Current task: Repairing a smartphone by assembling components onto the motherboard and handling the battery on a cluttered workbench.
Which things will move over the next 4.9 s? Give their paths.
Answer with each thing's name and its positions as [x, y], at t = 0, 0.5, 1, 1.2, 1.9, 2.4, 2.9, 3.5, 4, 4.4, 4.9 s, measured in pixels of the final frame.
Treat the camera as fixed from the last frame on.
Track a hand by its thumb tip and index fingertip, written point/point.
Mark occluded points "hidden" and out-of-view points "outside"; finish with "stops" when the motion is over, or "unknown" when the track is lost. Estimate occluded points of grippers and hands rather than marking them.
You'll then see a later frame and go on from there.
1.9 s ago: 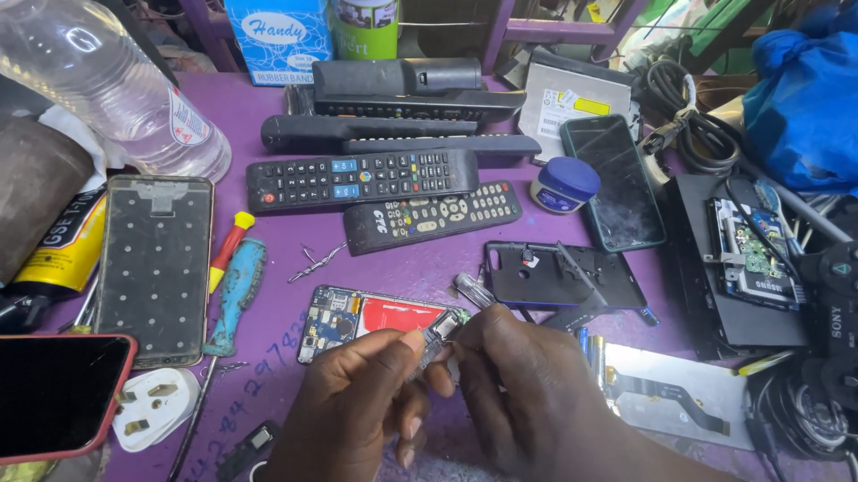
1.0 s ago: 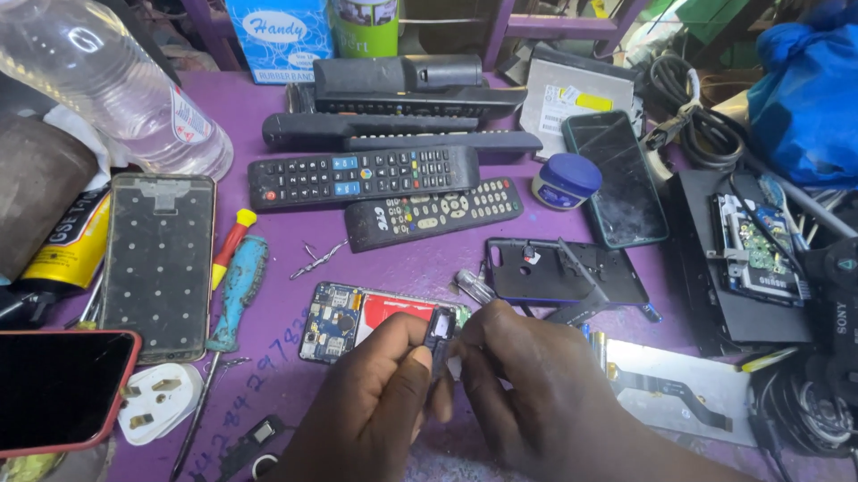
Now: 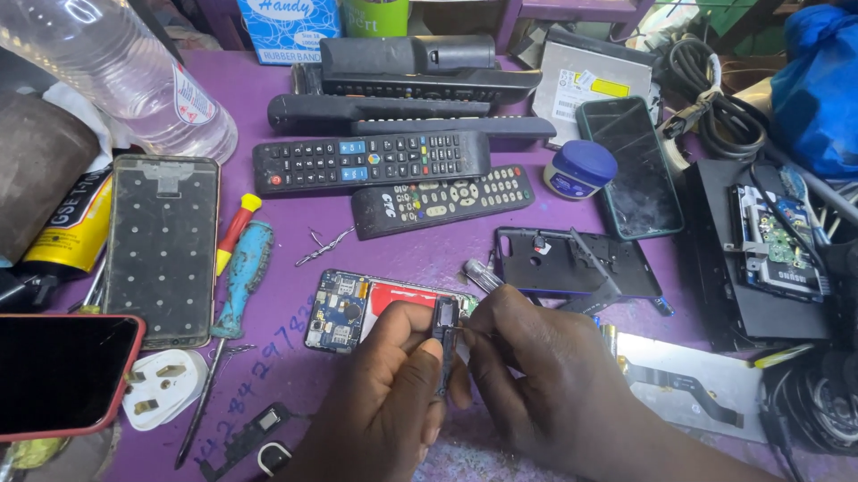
small black phone speaker module: [444, 337] [449, 332] [448, 348] [448, 346] [443, 339] [446, 340] [448, 332] [450, 348] [423, 312] [351, 220] [273, 174]
thin metal needle: [460, 329] [461, 332] [463, 335] [463, 336] [457, 328] [458, 327] hidden hidden [455, 340] [467, 307] [461, 305]
left hand: [438, 343]/[463, 350] [451, 355]/[471, 343] [443, 348]/[443, 377] [445, 351]/[454, 376] [434, 339]/[450, 362] [442, 345]/[456, 355] [447, 352]/[452, 376] [446, 347]/[440, 381] [416, 319]/[428, 336] [345, 236]/[366, 261] [276, 192]/[300, 207]
right hand: [475, 342]/[480, 358] [471, 350]/[493, 362] [463, 359]/[477, 397] [471, 343]/[476, 364] [471, 337]/[485, 346] [474, 336]/[486, 349] [463, 348]/[483, 358] [474, 339]/[482, 361] [470, 349]/[478, 360] [482, 316]/[487, 325] [474, 312]/[481, 322]

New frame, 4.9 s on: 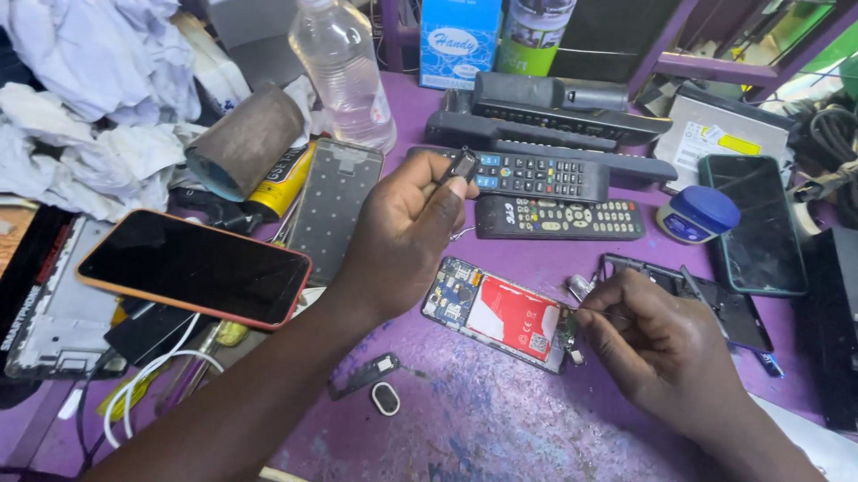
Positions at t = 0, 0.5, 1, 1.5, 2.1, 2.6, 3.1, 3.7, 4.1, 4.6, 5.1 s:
small black phone speaker module: [459, 169] [463, 187] [488, 226] [488, 237] [485, 249] [492, 258] [497, 266] [518, 317] [508, 302] [505, 297] [507, 288]
thin metal needle: [574, 309] [571, 310] [595, 310] [583, 306] [567, 301] hidden hidden [544, 335] [547, 318] [573, 326] [547, 301]
left hand: [459, 182]/[468, 198] [464, 202]/[473, 212] [491, 235]/[483, 247] [486, 251]/[475, 258] [509, 262]/[498, 269] [514, 272]/[515, 274] [521, 281]/[512, 287] [548, 353]/[543, 333] [527, 322]/[529, 328] [531, 318]/[522, 324] [552, 307]/[553, 324]
right hand: [585, 318]/[590, 328] [584, 317]/[590, 324] [577, 310]/[578, 327] [574, 315]/[572, 327] [581, 308]/[568, 310] [571, 323]/[564, 322] [583, 317]/[581, 336] [563, 341]/[560, 337] [560, 330]/[554, 328] [558, 336]/[549, 350] [568, 333]/[551, 349]

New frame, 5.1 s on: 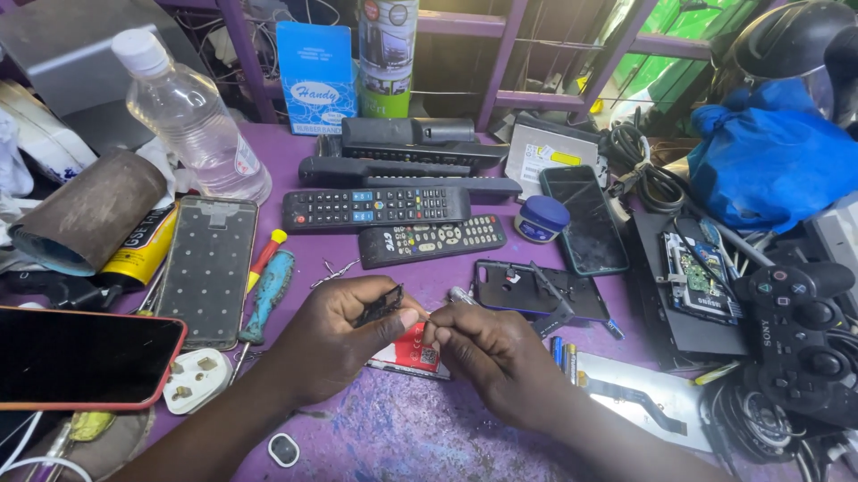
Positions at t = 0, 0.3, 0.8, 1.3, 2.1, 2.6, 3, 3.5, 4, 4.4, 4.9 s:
small black phone speaker module: [381, 307] [381, 307] [382, 306] [377, 300] [391, 322] [394, 323] stops
thin metal needle: [418, 311] [418, 314] [415, 316] [419, 322] [426, 331] [429, 327] [430, 331] [429, 322] [429, 326] stops
left hand: [420, 315]/[427, 331] [418, 317]/[423, 335] [415, 319]/[407, 341] [417, 315]/[419, 308] [425, 334]/[404, 343] [422, 334]/[424, 343] [416, 337]/[425, 346] [419, 332]/[415, 337] [424, 332]/[413, 336] [422, 333]/[416, 334] [419, 337]/[415, 342]
right hand: [438, 335]/[429, 353] [437, 340]/[428, 356] [435, 347]/[430, 368] [441, 339]/[430, 353] [436, 342]/[423, 343] [436, 336]/[425, 347] [439, 340]/[424, 347] [439, 333]/[436, 338] [438, 335]/[434, 341] [435, 338]/[429, 339] [432, 335]/[431, 332]

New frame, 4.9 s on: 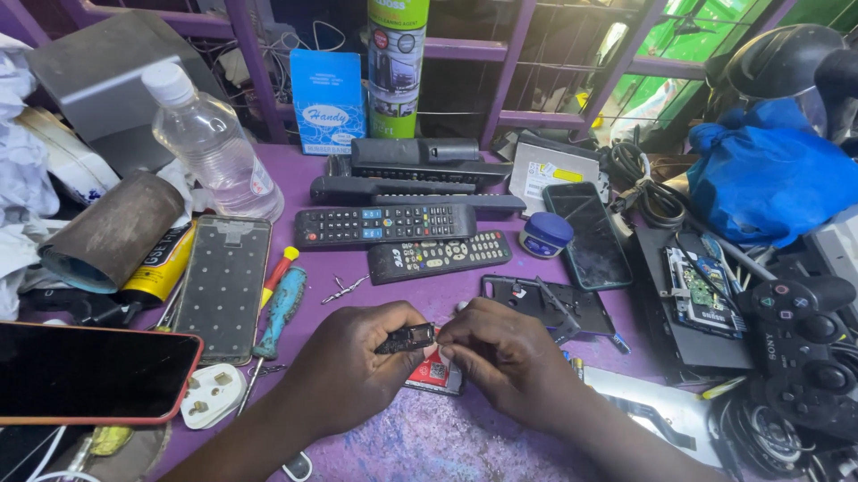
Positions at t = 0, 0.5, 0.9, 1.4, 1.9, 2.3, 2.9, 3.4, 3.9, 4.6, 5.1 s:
small black phone speaker module: [406, 339] [410, 343] [394, 330] [393, 323] [398, 327] [401, 330] [396, 319] stops
left hand: [427, 352]/[423, 356] [416, 359]/[426, 361] [421, 346]/[416, 355] [415, 335]/[408, 345] [415, 340]/[401, 353] [413, 345]/[402, 352] [403, 332]/[394, 342] [409, 333]/[398, 336] [402, 332]/[393, 341] [416, 332]/[395, 341] [414, 334]/[393, 342]
right hand: [441, 350]/[439, 347] [448, 348]/[450, 352] [443, 366]/[442, 377] [436, 426]/[415, 422] [435, 435]/[420, 420] [415, 423]/[422, 419] [419, 418]/[405, 412] [409, 402]/[416, 402] [416, 413]/[422, 420] [423, 423]/[433, 415] [415, 430]/[430, 419]

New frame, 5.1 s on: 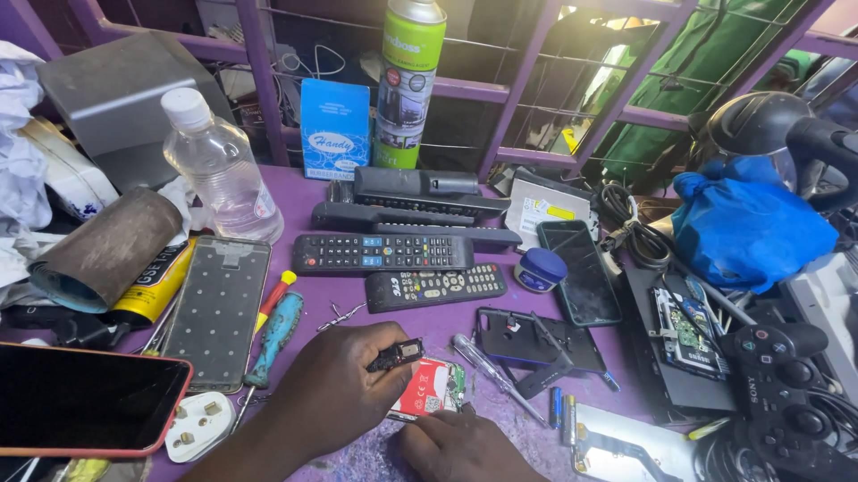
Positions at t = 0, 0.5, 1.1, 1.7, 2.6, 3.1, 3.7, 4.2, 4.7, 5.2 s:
left hand: [412, 368]/[391, 376] [413, 369]/[391, 377] [413, 365]/[392, 377] [403, 363]/[389, 372] [404, 360]/[398, 367] [409, 361]/[394, 368] [411, 362]/[400, 358] [409, 365]/[400, 366] [408, 364]/[396, 366] [410, 363]/[391, 370]
right hand: [406, 467]/[422, 455] [401, 473]/[418, 458] [422, 478]/[416, 457] [419, 464]/[420, 461] [420, 462]/[417, 459] [416, 458]/[416, 458] [410, 466]/[414, 457] [413, 467]/[413, 457] [415, 465]/[415, 460] [422, 472]/[418, 457]

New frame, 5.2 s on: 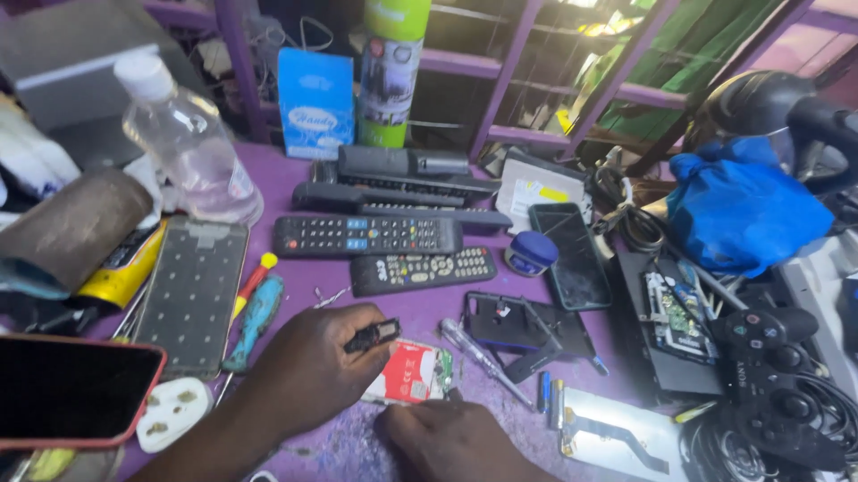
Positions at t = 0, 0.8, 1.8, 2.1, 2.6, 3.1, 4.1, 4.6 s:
small black phone speaker module: [373, 336] [373, 330] [376, 335] [377, 325] [389, 339] [400, 358] [396, 349] [399, 357]
thin metal needle: hidden hidden hidden hidden [438, 338] [467, 370] [457, 366] [452, 373]
left hand: [394, 349]/[375, 356] [383, 348]/[381, 341] [385, 349]/[373, 358] [384, 350]/[389, 336] [399, 355]/[410, 333] [409, 379]/[415, 362] [415, 356]/[409, 364] [420, 367]/[404, 376]
right hand: [408, 457]/[404, 442] [399, 442]/[397, 437] [410, 455]/[405, 450] [413, 454]/[401, 437] [451, 343]/[457, 351] [448, 371]/[461, 374] [442, 366]/[452, 376] [442, 380]/[453, 383]

